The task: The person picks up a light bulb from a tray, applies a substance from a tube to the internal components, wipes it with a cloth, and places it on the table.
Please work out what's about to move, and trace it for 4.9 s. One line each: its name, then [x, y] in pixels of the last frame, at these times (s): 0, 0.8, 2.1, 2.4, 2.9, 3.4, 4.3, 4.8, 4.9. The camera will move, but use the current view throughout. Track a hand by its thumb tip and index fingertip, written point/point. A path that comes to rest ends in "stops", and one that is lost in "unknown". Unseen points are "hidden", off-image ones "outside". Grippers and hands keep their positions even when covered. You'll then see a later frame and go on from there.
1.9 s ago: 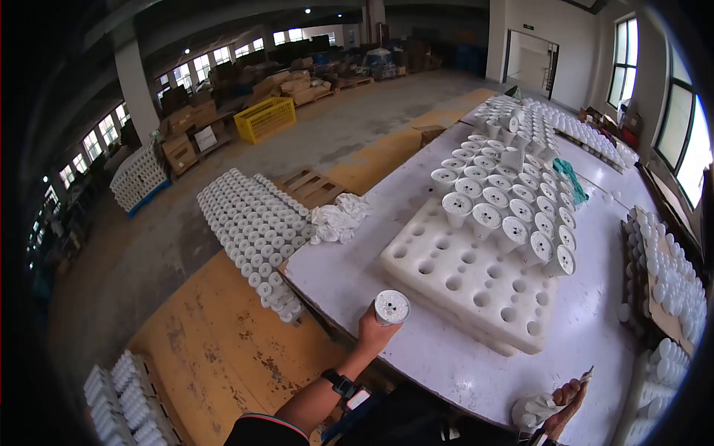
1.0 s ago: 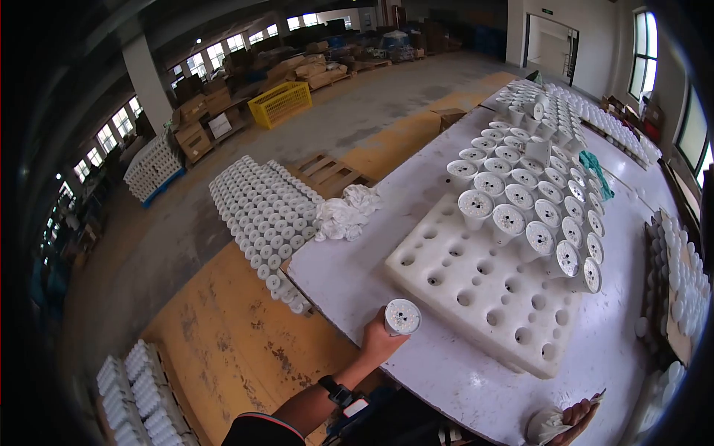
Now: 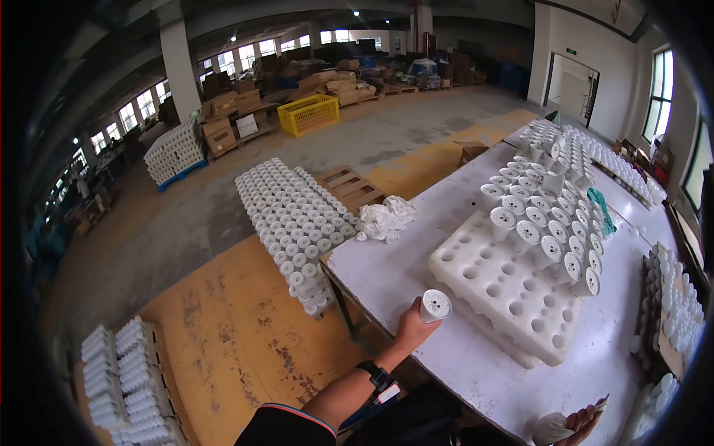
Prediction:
white LED bulb body: [434, 306] [486, 316] [608, 379] [608, 383] [593, 400] [583, 404] [602, 401] [587, 409] [586, 411]
white cloth-wrapped glue tube: [571, 424] [570, 435] [586, 418] [587, 420] [575, 430] [562, 430] [558, 434] [555, 440] [555, 441]
left hand: [440, 317]/[430, 301] [437, 316]/[428, 302] [530, 382]/[538, 397] [520, 381]/[530, 399] [527, 389]/[529, 413] [535, 394]/[533, 416] [531, 401]/[539, 398] [519, 415]/[529, 402] [517, 415]/[527, 401]
right hand: [599, 408]/[588, 418] [599, 424]/[599, 414] [580, 417]/[582, 407] [582, 417]/[583, 407] [564, 427]/[583, 413] [554, 434]/[574, 411] [553, 435]/[568, 421] [550, 436]/[561, 430] [550, 436]/[559, 433]

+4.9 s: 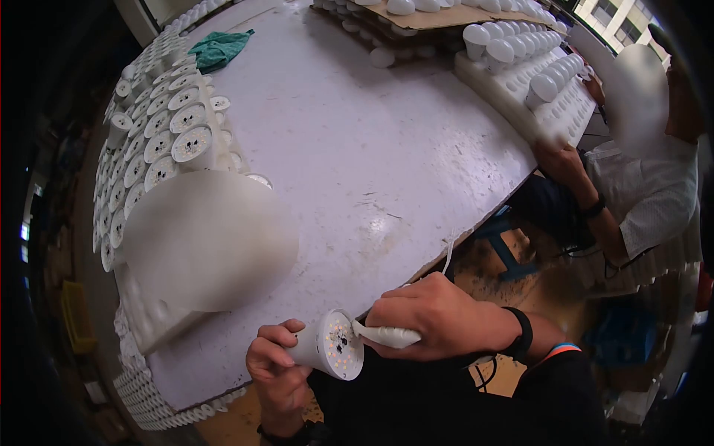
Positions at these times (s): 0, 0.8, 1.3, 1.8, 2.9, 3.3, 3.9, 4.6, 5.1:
white LED bulb body: [328, 346] [619, 115] [619, 115] [619, 115] [619, 115] [619, 115] [619, 115] hidden hidden
white LED bulb body: [161, 172] [161, 172] [161, 172] [158, 179] [329, 358] [333, 359] [343, 344] [351, 335] [383, 246]
white cloth-wrapped glue tube: [393, 336] [451, 242] [431, 246] [425, 273] [390, 334] [391, 331] [394, 325] [399, 329] [430, 282]
left hand: [310, 369]/[284, 366] [407, 196]/[399, 170] [149, 232]/[152, 213] [180, 186]/[169, 177] [285, 333]/[332, 329] [293, 329]/[338, 328] [300, 352]/[308, 314] [313, 365]/[307, 359] [305, 300]/[297, 263]
right hand: [376, 341]/[380, 328] [446, 244]/[424, 235] [427, 246]/[411, 249] [409, 277]/[383, 277] [386, 330]/[357, 309] [389, 327]/[358, 305] [397, 321]/[386, 304] [385, 329]/[385, 315] [404, 291]/[395, 282]

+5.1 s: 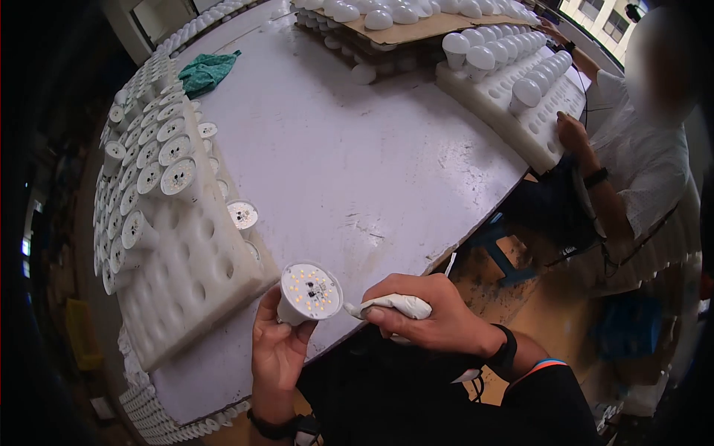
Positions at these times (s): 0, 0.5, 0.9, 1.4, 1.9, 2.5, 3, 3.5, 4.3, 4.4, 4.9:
white LED bulb body: [307, 294] [424, 161] [589, 116] stops
white LED bulb body: [181, 180] [181, 180] [181, 180] [173, 181] [289, 345] [315, 370] [315, 369] [311, 360] [324, 342] [333, 273] [431, 129]
white cloth-wrapped glue tube: [398, 307] [446, 266] [437, 265] [404, 302] [375, 336] [360, 356] [366, 354] [371, 350] [394, 327] [411, 301] [454, 271]
left hand: [286, 323]/[278, 288] [417, 188]/[406, 165] [244, 240]/[254, 224] [194, 195]/[184, 183] [247, 338]/[293, 331] [278, 349]/[320, 349] [279, 352]/[315, 345] [296, 380]/[295, 337] [301, 356]/[282, 331] [305, 292]/[314, 272] [418, 196]/[410, 175]
right hand: [372, 316]/[364, 307] [436, 267]/[421, 257] [429, 264]/[418, 256] [382, 307]/[374, 285] [356, 332]/[344, 312] [356, 353]/[329, 335] [366, 348]/[341, 329] [373, 347]/[361, 331] [368, 340]/[367, 326] [389, 304]/[379, 293] [434, 273]/[427, 255]

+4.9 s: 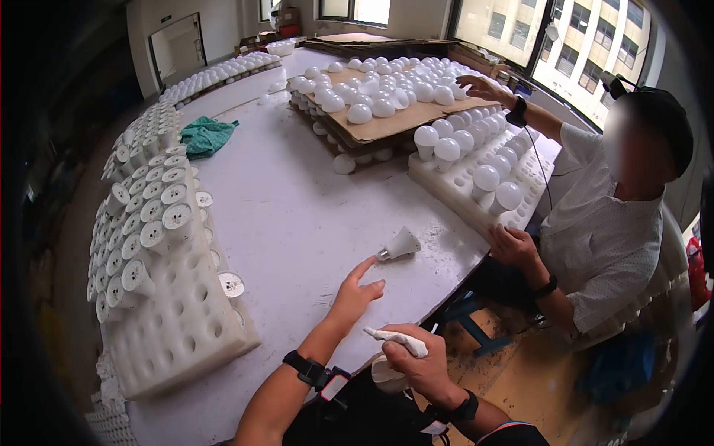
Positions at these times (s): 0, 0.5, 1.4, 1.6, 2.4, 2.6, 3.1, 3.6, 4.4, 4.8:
white LED bulb body: [106, 309] [106, 309] [230, 387] [293, 394] [302, 402] [298, 397] [298, 387] [300, 393] [389, 243] [389, 243]
white cloth-wrapped glue tube: [402, 343] [361, 342] [334, 386] [334, 393] [337, 394] [338, 393] [341, 393] [349, 394] [400, 347] [384, 349]
left hand: [380, 282]/[376, 263] [119, 352]/[121, 343] [197, 382]/[232, 373] [256, 389]/[292, 390] [266, 390]/[302, 397] [265, 394]/[294, 392] [274, 410]/[276, 383] [282, 420]/[266, 381] [380, 292]/[380, 274] [221, 330]/[233, 327]
right hand: [384, 344]/[380, 331] [351, 336]/[347, 331] [325, 382]/[311, 363] [329, 392]/[314, 372] [337, 393]/[317, 374] [338, 391]/[322, 374] [341, 391]/[336, 378] [330, 400]/[340, 389] [386, 347]/[379, 336] [370, 346]/[367, 340]

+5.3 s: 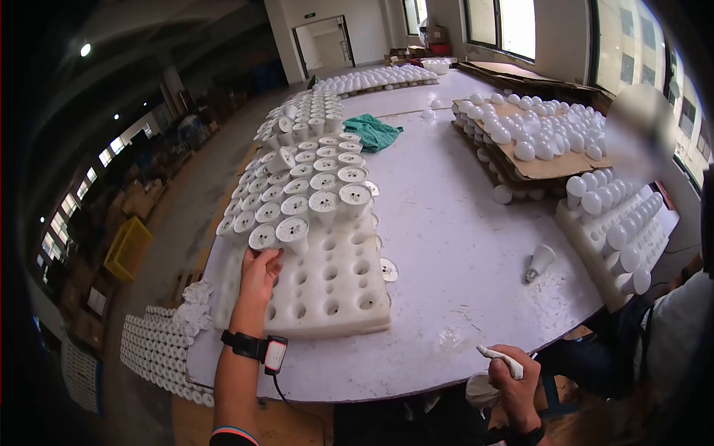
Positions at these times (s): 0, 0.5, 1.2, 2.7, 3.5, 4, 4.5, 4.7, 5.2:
white LED bulb body: [262, 240] [308, 311] [408, 397] [424, 389] [476, 324] [561, 284] stops
white cloth-wrapped glue tube: [503, 362] [470, 376] [446, 393] [458, 397] [510, 370] [546, 351] [513, 361] [497, 364] [490, 375]
left hand: [273, 249]/[267, 240] [284, 297]/[329, 298] [381, 376]/[406, 389] [388, 406]/[384, 398] [456, 322]/[461, 322] [545, 415]/[559, 406] unknown
right hand: [495, 359]/[491, 351] [456, 376]/[459, 356] [446, 393]/[438, 369] [445, 396]/[458, 385] [504, 365]/[498, 354] [559, 343]/[545, 335] unknown

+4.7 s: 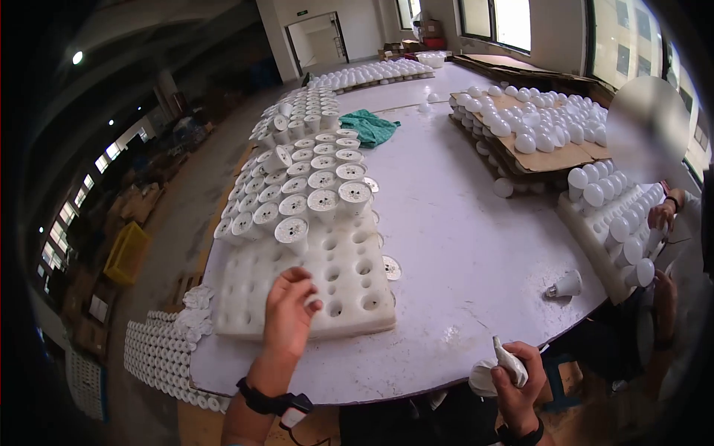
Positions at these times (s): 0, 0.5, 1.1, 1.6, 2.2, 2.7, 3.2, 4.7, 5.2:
white LED bulb body: [292, 234] [292, 232] [442, 385] [439, 394] [440, 387] [452, 377] [450, 382] [547, 288] [547, 288]
white LED bulb body: [322, 205] [322, 205] [322, 205] [322, 205] [322, 205] [322, 205] [322, 205] [323, 205] [330, 269]
white cloth-wrapped glue tube: [507, 363] [500, 375] [486, 387] [476, 390] [476, 390] [477, 389] [481, 392] [515, 349] [500, 368]
left hand: [314, 290]/[312, 278] [307, 244]/[303, 239] [403, 370]/[436, 376] [405, 371]/[433, 386] [403, 372]/[427, 379] [406, 389]/[420, 373] [410, 398]/[394, 380] [321, 219]/[319, 215] [317, 257]/[354, 254]
right hand: [492, 369]/[508, 349] [484, 378]/[492, 355] [475, 388]/[482, 364] [470, 393]/[470, 367] [473, 388]/[474, 368] [473, 389]/[480, 376] [467, 392]/[475, 384] [507, 345]/[504, 336] [485, 368]/[490, 348]

